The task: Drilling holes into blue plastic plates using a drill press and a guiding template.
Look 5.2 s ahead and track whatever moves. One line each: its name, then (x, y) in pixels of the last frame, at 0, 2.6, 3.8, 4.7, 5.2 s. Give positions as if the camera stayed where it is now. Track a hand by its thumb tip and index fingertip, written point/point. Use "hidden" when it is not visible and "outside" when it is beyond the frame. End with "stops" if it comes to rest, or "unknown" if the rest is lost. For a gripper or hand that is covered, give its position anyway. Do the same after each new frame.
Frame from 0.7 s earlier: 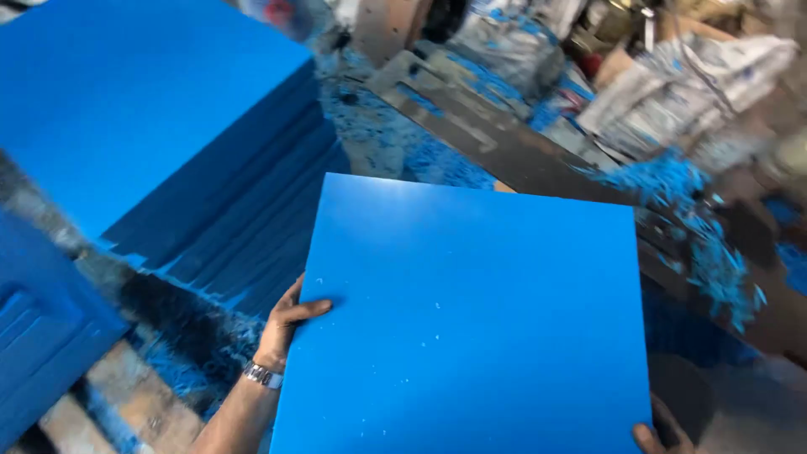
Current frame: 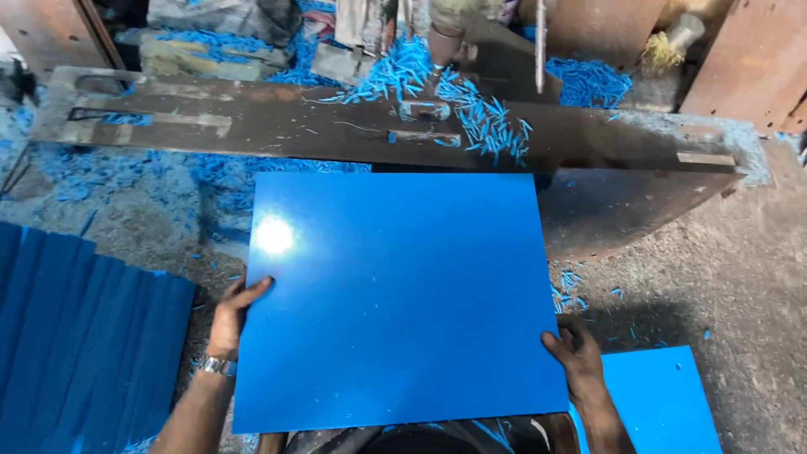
blue plastic plate: (398, 298) (259, 249) hidden hidden hidden
brown template with corner holes: (624, 208) (488, 303) (398, 296) (373, 304) (380, 308)
left hand: (264, 286)/(267, 276) (278, 301)/(274, 293) (246, 306)/(241, 290) (151, 297)/(152, 285) (244, 306)/(231, 313)

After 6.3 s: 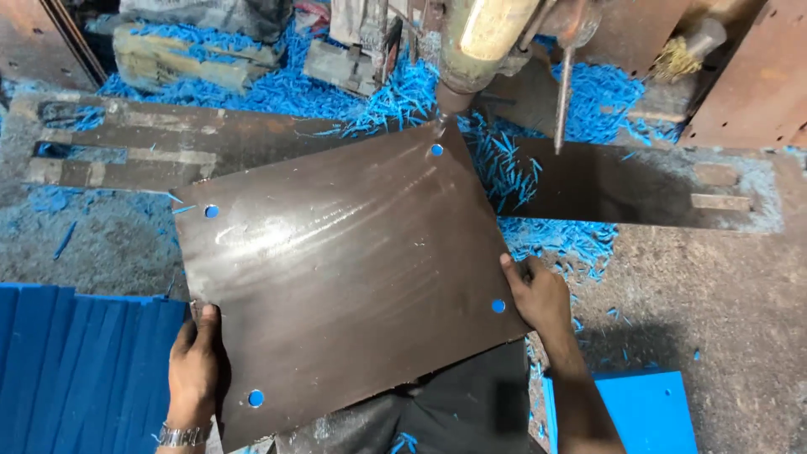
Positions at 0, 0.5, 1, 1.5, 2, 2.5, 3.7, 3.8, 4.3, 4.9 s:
brown template with corner holes: (347, 275) (356, 271) (366, 258) stops
drill press feed lever with black knob: (564, 88) (564, 88) (564, 88) (564, 88) (564, 88) (564, 88) (564, 88) (564, 88) outside (679, 5)
left hand: (209, 311)/(215, 321) (244, 299)/(193, 296) (394, 180)/(367, 141) (420, 161)/(385, 122) stops
right hand: (505, 260)/(523, 280) (508, 252)/(526, 264) (503, 335)/(535, 271) (509, 321)/(536, 274) (506, 320)/(535, 274) (505, 319)/(535, 271) (514, 309)/(509, 241) (516, 251)/(521, 202) (563, 58)/outside (612, 70)/(657, 1)

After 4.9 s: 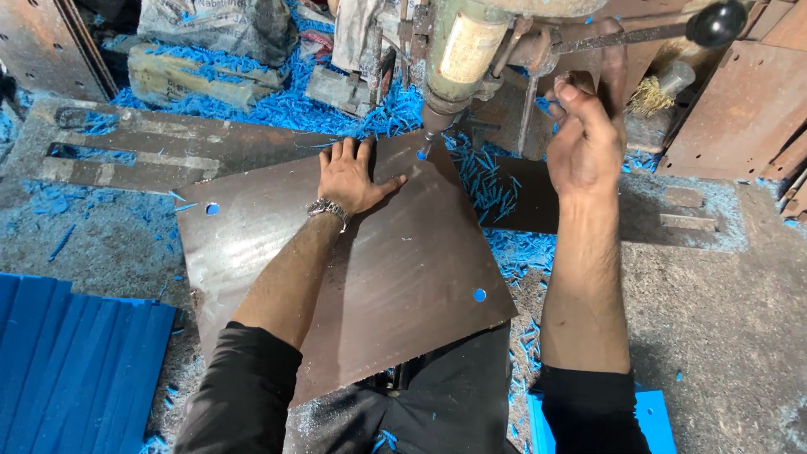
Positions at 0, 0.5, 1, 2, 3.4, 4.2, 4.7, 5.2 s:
drill press feed lever with black knob: (630, 37) (618, 67) (581, 108) (569, 127) (560, 133) (556, 133) (553, 133) (549, 135)
right hand: (568, 92)/(608, 32) (747, 123)/(684, 76) (637, 149)/(618, 138) (602, 182)/(597, 172) (568, 200)/(580, 190) (563, 203)/(571, 194) (556, 203)/(567, 194) (547, 204)/(558, 197)

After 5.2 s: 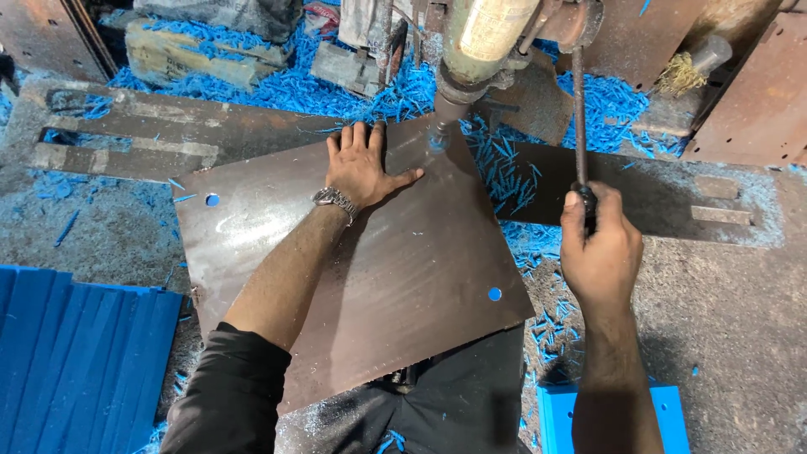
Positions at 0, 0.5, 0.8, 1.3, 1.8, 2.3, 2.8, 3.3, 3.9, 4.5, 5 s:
drill press feed lever with black knob: (580, 122) (578, 126) (575, 128) (573, 124) (567, 121) (565, 126) (565, 126) (564, 123) (559, 122) (557, 120) (554, 116)
right hand: (576, 198)/(588, 190) (565, 200)/(580, 187) (562, 198)/(574, 185) (558, 196)/(571, 187) (552, 192)/(568, 180) (547, 195)/(562, 184) (542, 193)/(557, 181) (539, 192)/(557, 182) (533, 188)/(552, 176) (528, 180)/(546, 170) (526, 175)/(542, 168)

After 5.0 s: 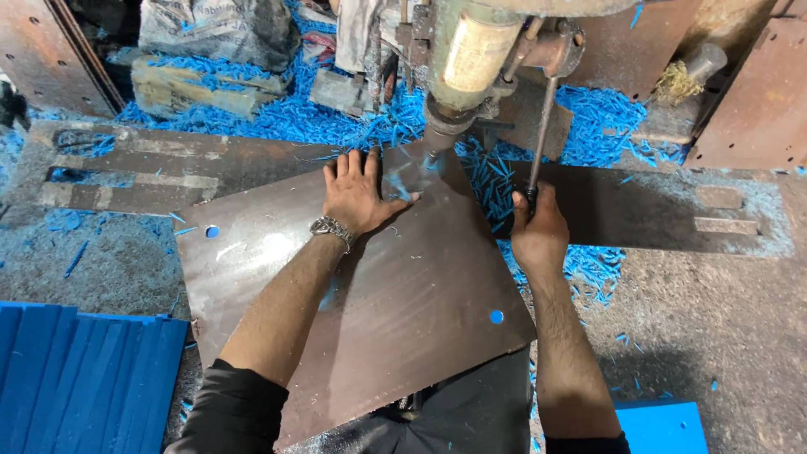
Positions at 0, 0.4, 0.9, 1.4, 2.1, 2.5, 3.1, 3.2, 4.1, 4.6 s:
drill press feed lever with black knob: (541, 136) (542, 133) (539, 130) (537, 132) (536, 122) (534, 118) (532, 116) (532, 114) (531, 110) (530, 105)
right hand: (516, 195)/(532, 187) (513, 191)/(530, 187) (511, 184)/(528, 180) (509, 180)/(525, 178) (505, 166)/(521, 163) (503, 157)/(523, 152) (500, 148)/(528, 136) (501, 147)/(528, 136) (500, 131)/(529, 120) (503, 122)/(534, 111)

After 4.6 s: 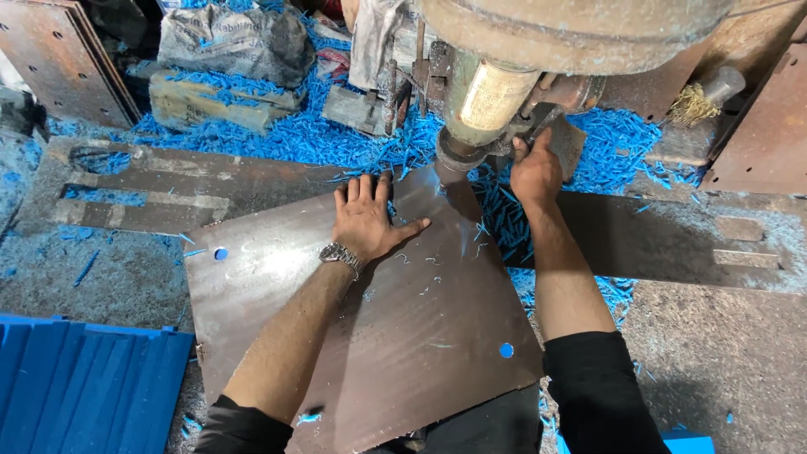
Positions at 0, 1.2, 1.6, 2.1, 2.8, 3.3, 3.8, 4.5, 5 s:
brown template with corner holes: (357, 315) (359, 317) (360, 317) (363, 321) (361, 317) (355, 305) (357, 313) (355, 317) (340, 313)
drill press feed lever with black knob: (545, 122) (540, 112) (538, 117) (546, 116) (578, 136) (624, 164) (564, 157) stops
left hand: (425, 224)/(385, 173) (423, 226)/(385, 173) (425, 228)/(386, 176) (428, 228)/(389, 176) (427, 228)/(387, 174) (426, 226)/(383, 170) (423, 223)/(389, 173) outside/(493, 409) (277, 447)/(265, 396)
right hand: (516, 139)/(548, 129) (527, 137)/(553, 108) (528, 122)/(535, 110) (568, 101)/(557, 90) (552, 90)/(543, 96) (664, 268)/(641, 253) (690, 195)/(651, 202) (546, 347)/(547, 337) (480, 397)/(517, 402)

